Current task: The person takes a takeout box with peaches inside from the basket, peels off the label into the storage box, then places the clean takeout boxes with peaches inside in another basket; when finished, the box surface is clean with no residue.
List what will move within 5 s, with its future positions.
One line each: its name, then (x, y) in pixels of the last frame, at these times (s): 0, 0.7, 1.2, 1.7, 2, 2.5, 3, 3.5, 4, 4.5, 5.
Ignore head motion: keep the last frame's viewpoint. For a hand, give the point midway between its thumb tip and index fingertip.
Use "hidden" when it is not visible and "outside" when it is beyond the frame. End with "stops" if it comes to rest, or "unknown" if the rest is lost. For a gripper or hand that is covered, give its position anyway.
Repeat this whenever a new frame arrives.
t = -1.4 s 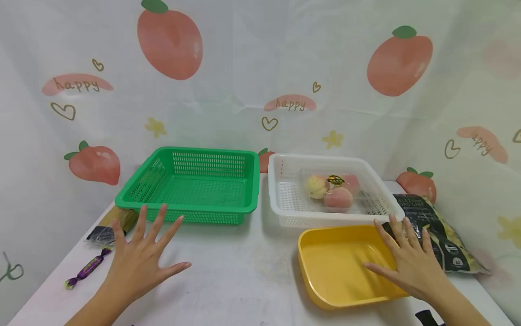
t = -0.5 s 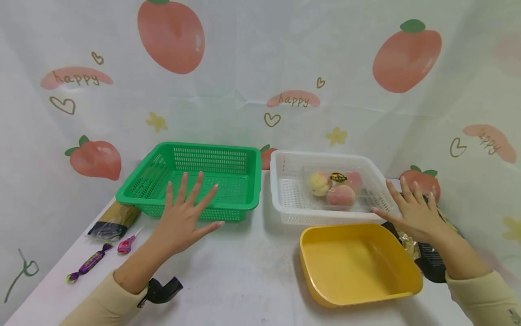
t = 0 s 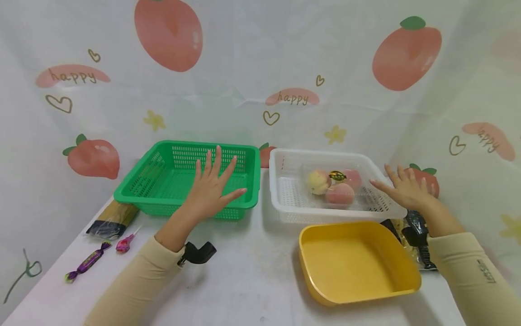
left hand: (237, 176) (274, 158) (292, 154) (299, 155) (299, 155) (299, 157) (305, 164) (305, 171) (304, 170) (304, 165) (301, 162)
right hand: (381, 172) (376, 157) (377, 172) (377, 178) stops

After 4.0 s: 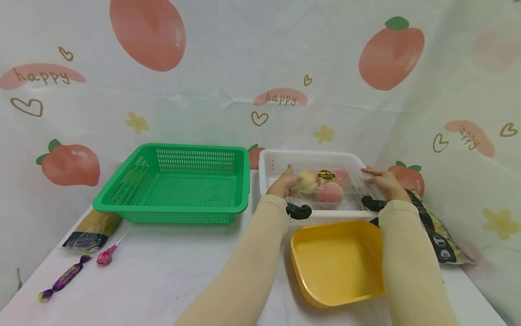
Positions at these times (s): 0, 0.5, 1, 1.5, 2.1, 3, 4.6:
clear plastic takeout box of peaches: (326, 185) (324, 183) (321, 183) (317, 177) (311, 168) (300, 173) (233, 272)
black and gold sticker label: (326, 175) (325, 173) (321, 174) (317, 166) (311, 156) (294, 161) (228, 254)
left hand: (294, 170) (294, 166) (291, 163) (284, 158) (273, 153) (243, 163) (166, 258)

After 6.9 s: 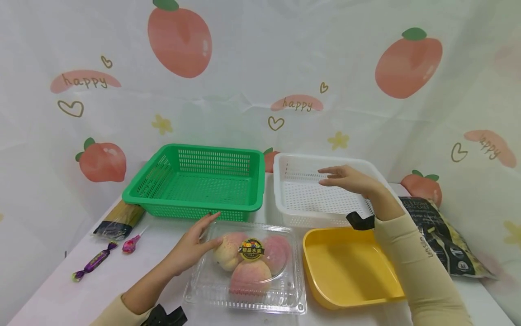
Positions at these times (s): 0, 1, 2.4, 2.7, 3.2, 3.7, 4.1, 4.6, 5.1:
right hand: (318, 178) (256, 230) (244, 247) (244, 246) (245, 246) (245, 247) (250, 246) stops

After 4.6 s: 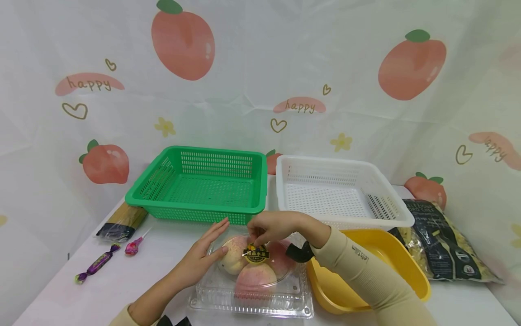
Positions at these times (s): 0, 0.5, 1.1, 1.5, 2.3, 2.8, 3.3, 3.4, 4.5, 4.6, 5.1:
black and gold sticker label: (256, 254) (256, 253) (256, 254) (255, 253) (255, 252) (256, 251) (254, 246) (254, 239) (293, 233) (299, 233) (327, 239)
right hand: (253, 247) (252, 247) (252, 248) (252, 250) (253, 247) (255, 246) (253, 241) (252, 238) (291, 229) (296, 230) (325, 237)

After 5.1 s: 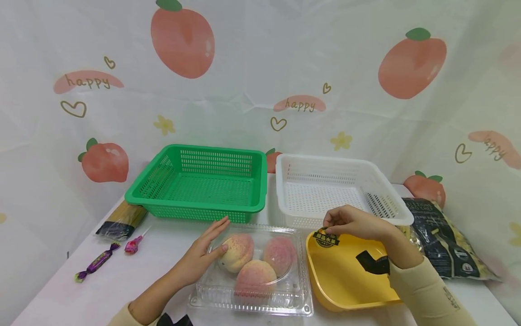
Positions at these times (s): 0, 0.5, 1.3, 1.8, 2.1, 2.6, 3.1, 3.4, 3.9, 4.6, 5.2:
black and gold sticker label: (326, 237) (342, 245) (347, 257) (347, 261) (346, 261) (348, 262) stops
right hand: (324, 235) (341, 240) (349, 253) (348, 257) (348, 257) (350, 257) (351, 242) (343, 224) (315, 201) (272, 170) (257, 148)

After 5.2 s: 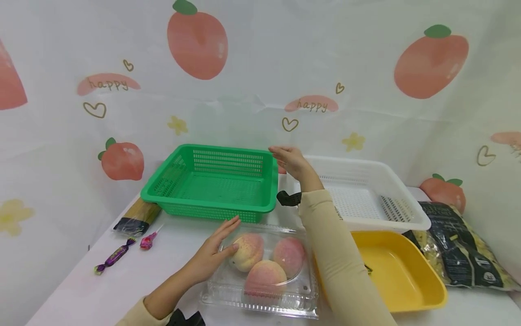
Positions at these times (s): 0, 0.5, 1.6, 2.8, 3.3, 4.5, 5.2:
clear plastic takeout box of peaches: (264, 267) (264, 267) (264, 267) (257, 272) (230, 277) (194, 193) (214, 154)
right hand: (268, 149) (265, 150) (269, 164) stops

